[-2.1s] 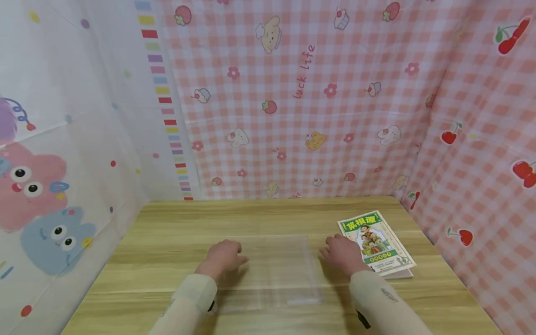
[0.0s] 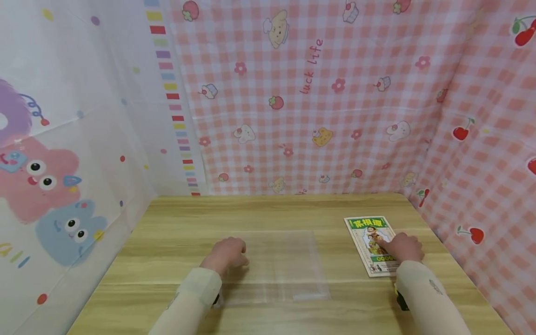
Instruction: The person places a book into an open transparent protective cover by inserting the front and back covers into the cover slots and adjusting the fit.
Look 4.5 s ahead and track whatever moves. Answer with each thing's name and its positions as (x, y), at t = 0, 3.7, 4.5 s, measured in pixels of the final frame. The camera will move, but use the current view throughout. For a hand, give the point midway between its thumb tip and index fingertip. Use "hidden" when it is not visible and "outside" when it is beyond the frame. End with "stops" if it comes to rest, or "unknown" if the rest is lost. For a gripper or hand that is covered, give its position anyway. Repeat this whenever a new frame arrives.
green and cream illustrated book: (374, 246) hidden (324, 241)

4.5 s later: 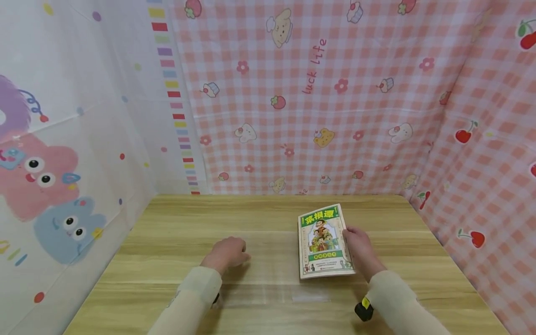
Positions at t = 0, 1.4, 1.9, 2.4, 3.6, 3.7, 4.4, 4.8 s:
green and cream illustrated book: (324, 242) (296, 260) (296, 262) (294, 261) (295, 260) (295, 260) stops
right hand: (340, 226) (309, 239) (310, 242) (310, 240) (308, 243) (309, 241) (304, 230) (298, 227)

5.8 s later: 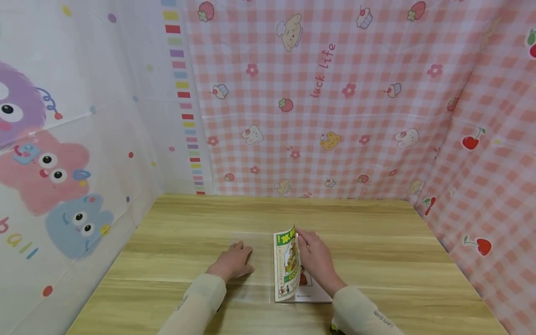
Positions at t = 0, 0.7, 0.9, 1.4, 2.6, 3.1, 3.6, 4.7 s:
transparent plastic book cover: (267, 269) (267, 269) (267, 269) (265, 269) (259, 268) (256, 268) (256, 268) (252, 267)
right hand: (294, 229) (285, 234) (281, 235) (277, 241) (268, 252) (265, 255) (265, 257) (260, 260)

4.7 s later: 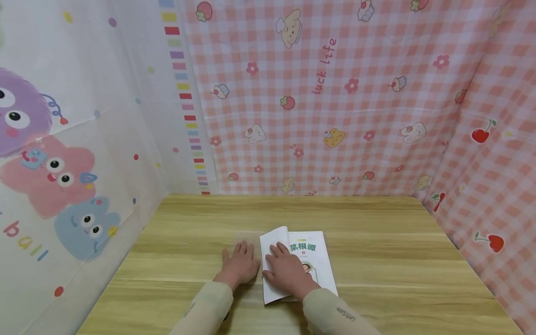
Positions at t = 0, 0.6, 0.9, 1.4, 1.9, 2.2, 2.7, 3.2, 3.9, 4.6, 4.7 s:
transparent plastic book cover: (257, 266) (256, 266) (255, 265) (255, 266) (253, 265) (253, 265) (251, 265) (249, 264) (247, 262) stops

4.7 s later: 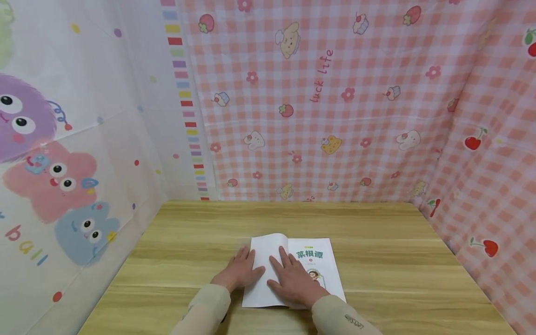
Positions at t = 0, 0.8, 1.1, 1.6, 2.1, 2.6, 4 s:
right hand: (269, 264) (270, 267) (270, 268) (269, 269) (269, 272) (269, 273) (270, 279)

